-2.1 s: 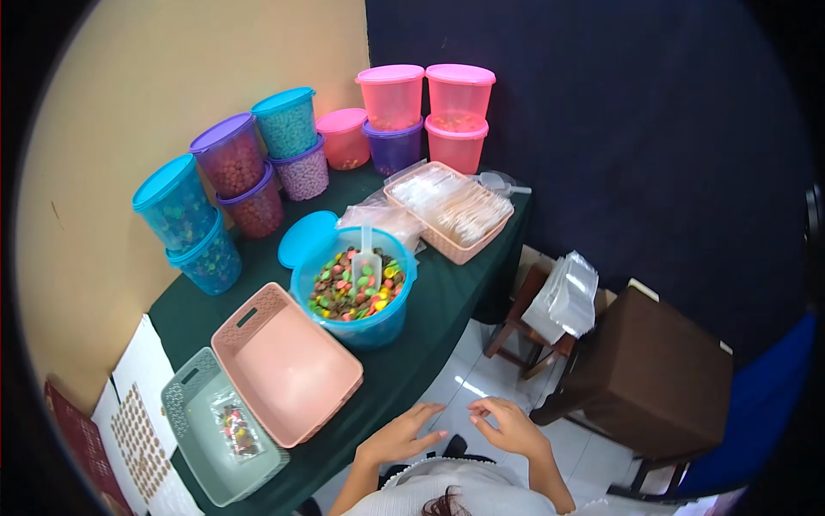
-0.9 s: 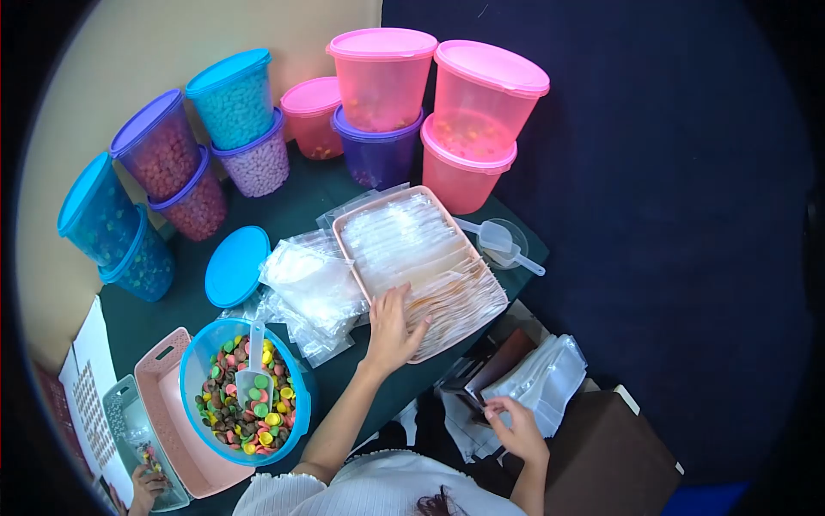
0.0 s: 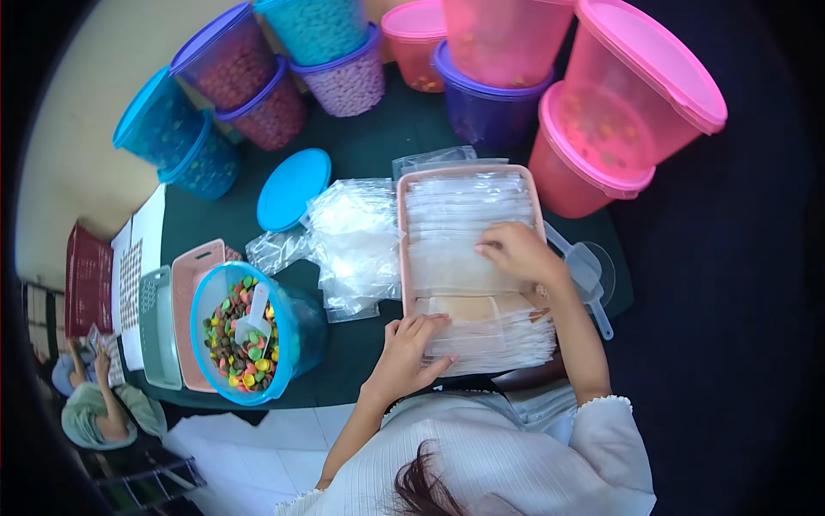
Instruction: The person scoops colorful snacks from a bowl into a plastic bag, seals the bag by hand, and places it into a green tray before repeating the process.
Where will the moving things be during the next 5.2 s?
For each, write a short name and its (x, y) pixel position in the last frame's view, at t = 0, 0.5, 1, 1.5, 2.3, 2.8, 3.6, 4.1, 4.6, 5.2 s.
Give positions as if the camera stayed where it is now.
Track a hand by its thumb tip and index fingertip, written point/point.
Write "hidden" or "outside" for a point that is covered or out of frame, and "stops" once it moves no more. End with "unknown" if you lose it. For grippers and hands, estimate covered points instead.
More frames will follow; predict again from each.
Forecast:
clear plastic zip bag: (459, 267) (374, 350) (273, 470) (187, 456) (191, 412) (189, 380) (198, 372) (203, 385) (195, 387) (200, 378)
left hand: (453, 360)/(445, 322) (321, 391)/(320, 358) (260, 494)/(257, 484) (234, 492)/(232, 499) (174, 435)/(151, 421) (175, 384)/(156, 375) (175, 364)/(170, 355) (186, 358)/(187, 359) (159, 376)/(170, 381) (156, 367)/(155, 355)
right hand: (480, 253)/(481, 251) (404, 307)/(400, 302) (272, 445)/(267, 439) (235, 515)/(211, 491) (216, 425)/(201, 413) (223, 405)/(213, 392) (222, 401)/(220, 381) (210, 413)/(207, 393) (230, 397)/(224, 367) (223, 386)/(214, 365)

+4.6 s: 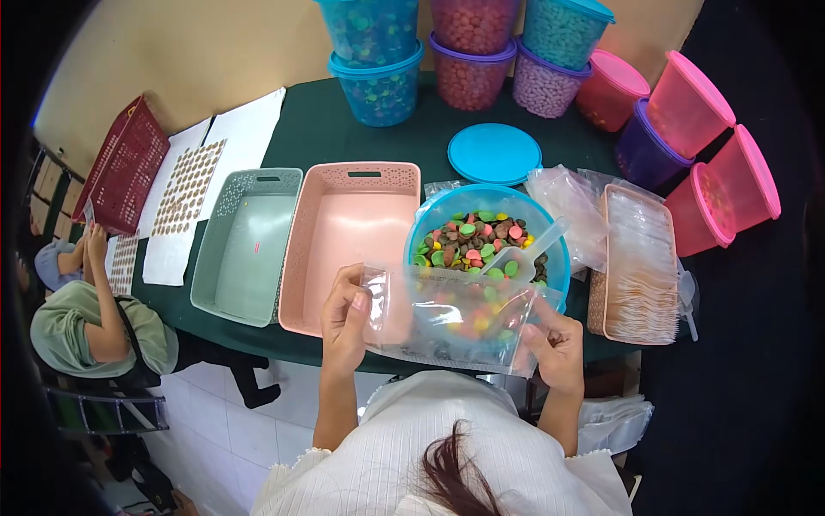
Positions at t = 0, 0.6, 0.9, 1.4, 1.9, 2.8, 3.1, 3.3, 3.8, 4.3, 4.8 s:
clear plastic zip bag: (454, 319) (451, 307) (438, 332) (393, 333) (393, 335) (392, 325) (393, 315) (416, 305) (447, 285) (430, 288) (404, 313)
translucent plastic scoop: (516, 262) (516, 262) (516, 262) (506, 282) (453, 212) (482, 279) (488, 274) (486, 264) (505, 248) (531, 219) (491, 223)
left hand: (362, 294)/(371, 307) (362, 278)/(346, 261) (459, 375)/(449, 275) (411, 376)/(395, 279) (406, 376)/(405, 291) (394, 361)/(401, 277) (420, 356)/(392, 266) (437, 345)/(414, 264) (489, 315)/(468, 236) (452, 320)/(432, 244) (427, 352)/(409, 266)
right hand: (522, 331)/(521, 293) (520, 316)/(513, 287) (471, 332)/(453, 298) (531, 280)/(531, 263) (482, 210)/(475, 199) (510, 274)/(495, 268) (502, 264)/(508, 263) (505, 240)/(516, 246) (519, 210)/(543, 214) (555, 190)/(571, 190) (512, 220)/(519, 217)

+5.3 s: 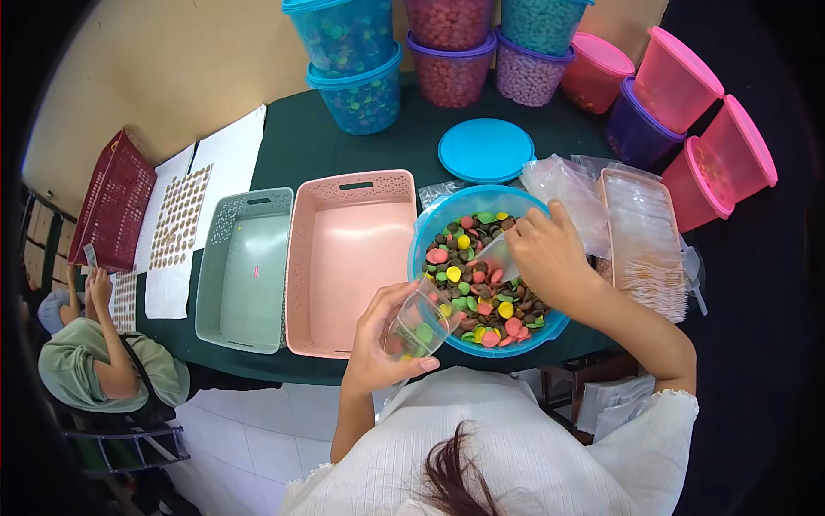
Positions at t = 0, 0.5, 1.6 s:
translucent plastic scoop: (495, 259) (512, 263) (480, 291)
right hand: (516, 250)/(518, 243) (530, 248)/(542, 254) (496, 280)/(500, 272)

